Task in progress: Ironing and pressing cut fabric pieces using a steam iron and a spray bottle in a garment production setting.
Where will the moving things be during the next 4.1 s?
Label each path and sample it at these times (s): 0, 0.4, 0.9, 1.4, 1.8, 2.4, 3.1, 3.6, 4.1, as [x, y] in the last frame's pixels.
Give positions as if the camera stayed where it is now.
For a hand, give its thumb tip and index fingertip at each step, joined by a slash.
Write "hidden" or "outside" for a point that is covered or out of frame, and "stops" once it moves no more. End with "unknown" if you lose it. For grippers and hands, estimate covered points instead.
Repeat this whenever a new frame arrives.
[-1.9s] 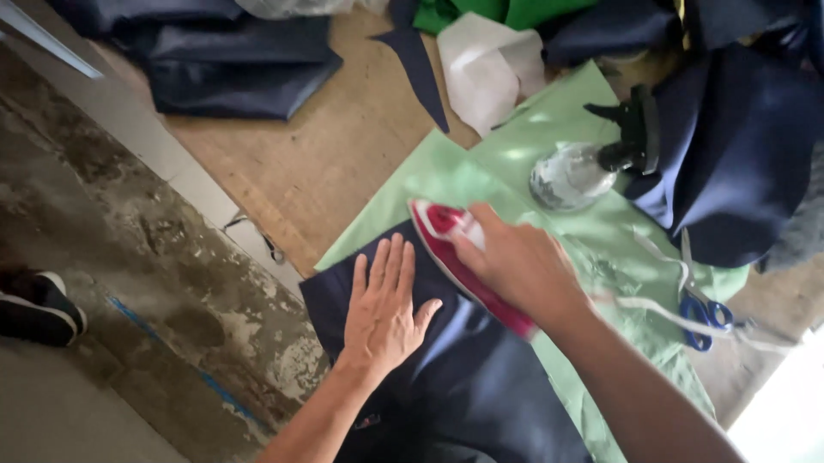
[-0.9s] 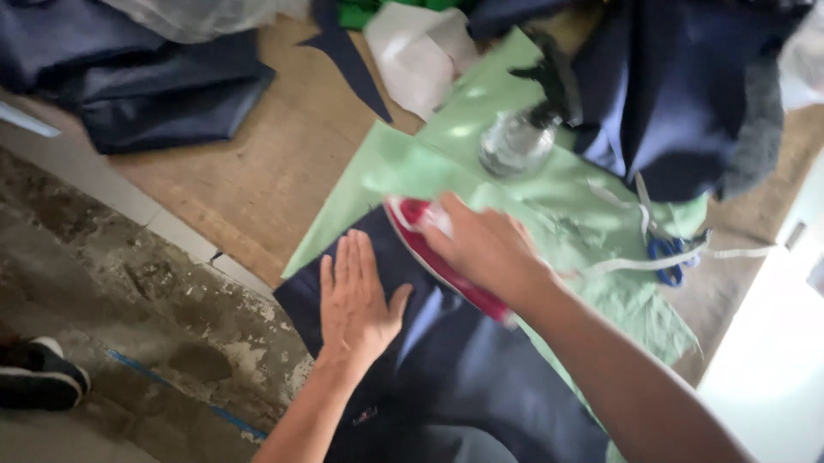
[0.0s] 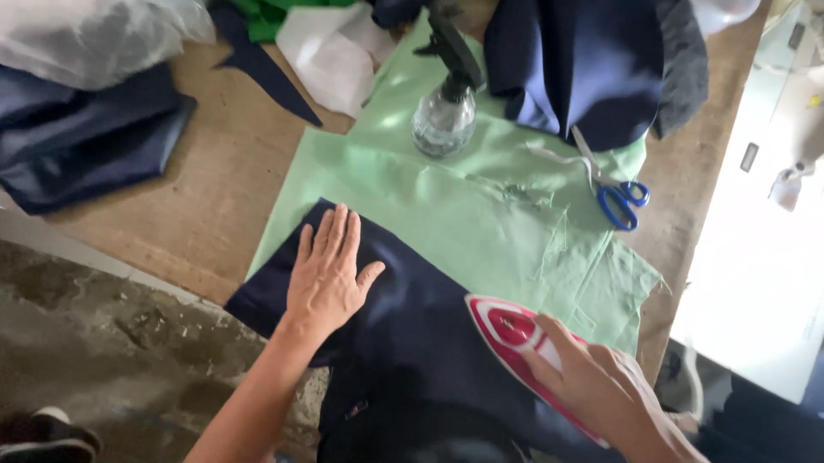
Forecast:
pink and white steam iron: [534, 360] [468, 307] [455, 302] [531, 356] [482, 305] [548, 351] [569, 254] [561, 238] [561, 238]
navy fabric panel: [412, 334] [411, 343] [408, 344] [415, 349] [420, 341] [429, 340] [431, 345] [374, 327] [256, 163]
left hand: [382, 264]/[354, 213] [371, 273]/[334, 230] [365, 276]/[327, 241] [366, 277]/[324, 241] [362, 277]/[323, 241] [364, 275]/[322, 243] [331, 260]/[320, 233] [290, 240]/[283, 236] [7, 123]/[14, 100]
right hand: [524, 351]/[536, 320] [454, 298]/[473, 275] [440, 291]/[453, 267] [517, 348]/[533, 312] [456, 297]/[471, 280] [537, 343]/[541, 317] [555, 218]/[572, 195] [479, 374]/[497, 367] [581, 333]/[565, 321]

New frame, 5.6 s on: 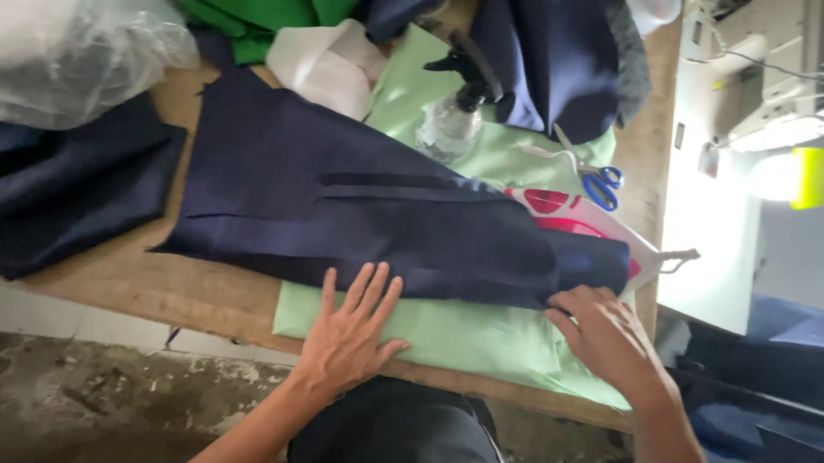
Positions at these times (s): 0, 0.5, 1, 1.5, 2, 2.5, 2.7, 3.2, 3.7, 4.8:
left hand: [410, 344]/[400, 279] [402, 335]/[400, 277] [305, 309]/[264, 255] [282, 298]/[245, 256] [216, 258]/[202, 249] [187, 253]/[168, 269] [187, 268]/[169, 279] [259, 269]/[238, 256] [382, 343]/[379, 273] [388, 331]/[383, 271]
right hand: [550, 317]/[551, 304] [384, 325]/[406, 265] [381, 331]/[410, 269] [410, 320]/[448, 266] [417, 324]/[453, 271] [373, 283]/[387, 283] [373, 273]/[387, 275] [374, 272]/[385, 273] [460, 281]/[470, 278] [364, 332]/[401, 264]

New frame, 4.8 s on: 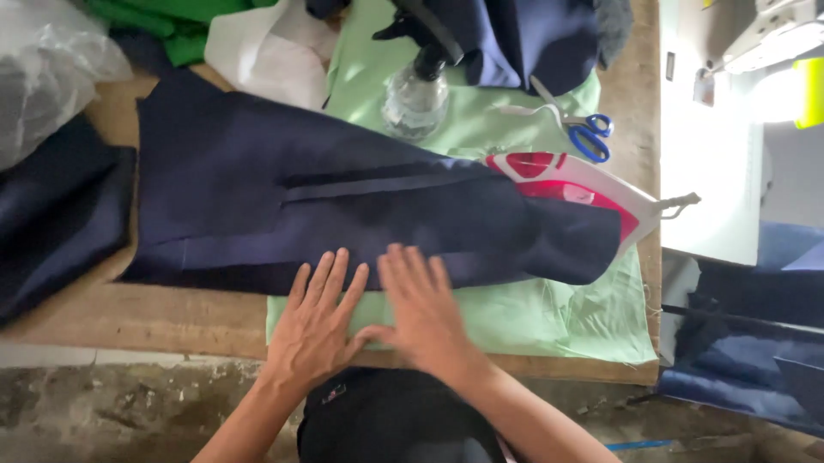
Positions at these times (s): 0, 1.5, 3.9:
pink and white steam iron: [577, 190] [577, 190] [722, 21]
navy fabric panel: [360, 206] [357, 223] [408, 221]
left hand: [379, 328]/[364, 267] [258, 300]/[210, 250] [479, 331]/[477, 333]
right hand: [355, 332]/[384, 256] [437, 311]/[440, 275] [734, 47]/[764, 26]

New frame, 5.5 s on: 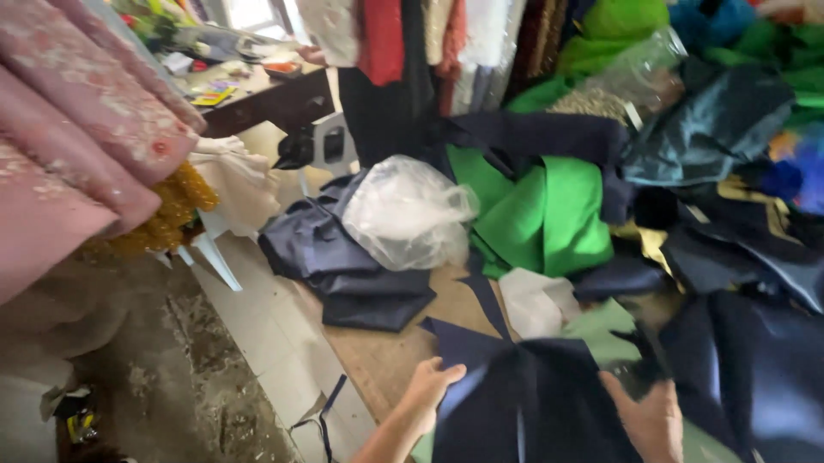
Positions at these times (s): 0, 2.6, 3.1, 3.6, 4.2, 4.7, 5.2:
navy fabric panel: [528, 399] hidden [645, 304] [601, 368] [596, 413] [583, 417] [583, 417]
clear spray bottle with black trigger: [640, 370] [640, 370] [640, 370] [640, 370] [640, 370] [640, 370] outside

